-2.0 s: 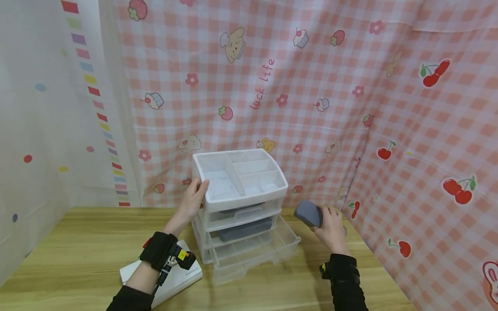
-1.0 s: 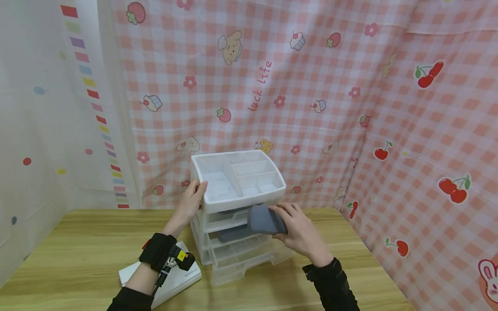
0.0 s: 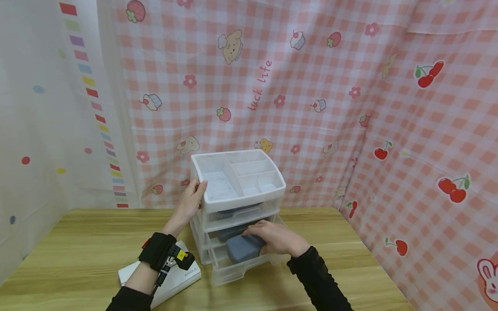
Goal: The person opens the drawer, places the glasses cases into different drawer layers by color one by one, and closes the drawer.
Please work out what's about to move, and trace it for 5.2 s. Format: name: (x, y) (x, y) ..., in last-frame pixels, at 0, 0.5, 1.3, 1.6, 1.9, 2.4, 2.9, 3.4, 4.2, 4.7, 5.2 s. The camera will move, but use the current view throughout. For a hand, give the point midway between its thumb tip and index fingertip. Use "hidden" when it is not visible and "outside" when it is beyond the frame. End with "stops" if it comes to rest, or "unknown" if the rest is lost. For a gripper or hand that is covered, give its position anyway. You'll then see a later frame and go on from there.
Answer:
clear plastic drawer: (254, 261) (254, 261) (254, 261) (254, 261) (253, 261) (253, 260) (250, 252) (243, 242) (238, 236) stops
right hand: (250, 240) (249, 241) (249, 240) (253, 244) (256, 252) (259, 255) (254, 247) (247, 235) (244, 227) (253, 213) (281, 178)

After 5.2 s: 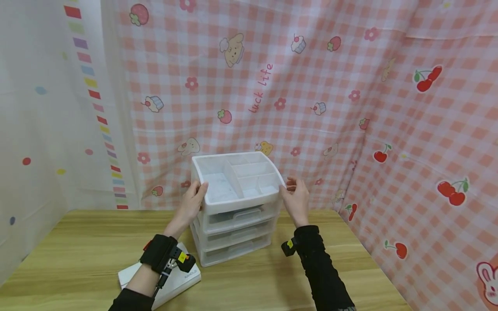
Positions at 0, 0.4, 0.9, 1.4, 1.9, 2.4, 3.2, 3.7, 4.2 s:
clear plastic drawer: (237, 251) (237, 251) (237, 251) (237, 251) (237, 249) (237, 249) (240, 260) (245, 269) (247, 273)
left hand: (206, 186) (205, 186) (207, 213) (234, 241) (231, 243) (235, 240) (240, 257) (247, 271) (259, 283)

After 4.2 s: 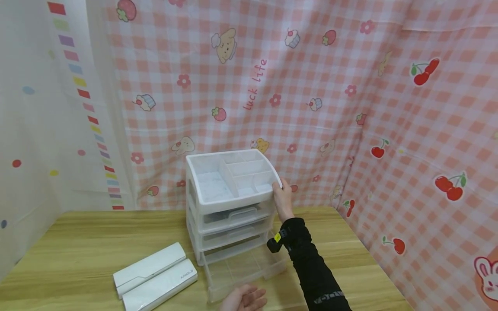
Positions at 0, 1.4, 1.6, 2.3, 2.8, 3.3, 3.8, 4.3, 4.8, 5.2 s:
white glasses case with logo: (160, 286) (168, 281) hidden hidden hidden (165, 277) (194, 252) (226, 253) (234, 250) (238, 257)
left hand: (256, 282) (169, 275) unknown

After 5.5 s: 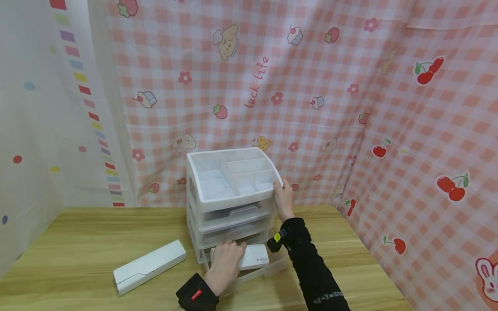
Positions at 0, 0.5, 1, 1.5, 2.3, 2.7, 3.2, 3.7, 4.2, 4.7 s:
white glasses case with logo: (240, 257) (234, 252) (232, 248) (231, 246) stops
white glasses case: (149, 266) (149, 266) (149, 266) (149, 266) (149, 266) (149, 266) (150, 265) (151, 266) (159, 263) (177, 259)
left hand: (237, 253) (231, 252) (230, 251) (230, 253) (218, 248) (187, 247) (164, 256) (165, 258) (170, 256) (186, 254)

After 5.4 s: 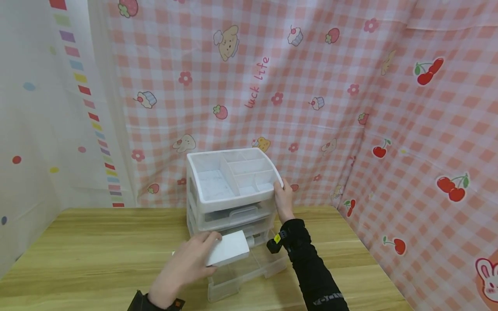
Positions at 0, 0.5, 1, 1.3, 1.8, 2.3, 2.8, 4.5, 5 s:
white glasses case: (213, 253) (232, 250) (237, 254) (240, 255) (238, 259) stops
left hand: (219, 249) (237, 248) (243, 251) (246, 252) (245, 257) (243, 258) (241, 258) unknown

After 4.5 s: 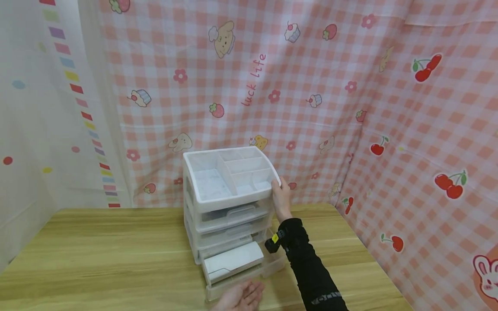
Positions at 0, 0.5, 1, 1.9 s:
clear plastic drawer: hidden (242, 273) (237, 266) (233, 247)

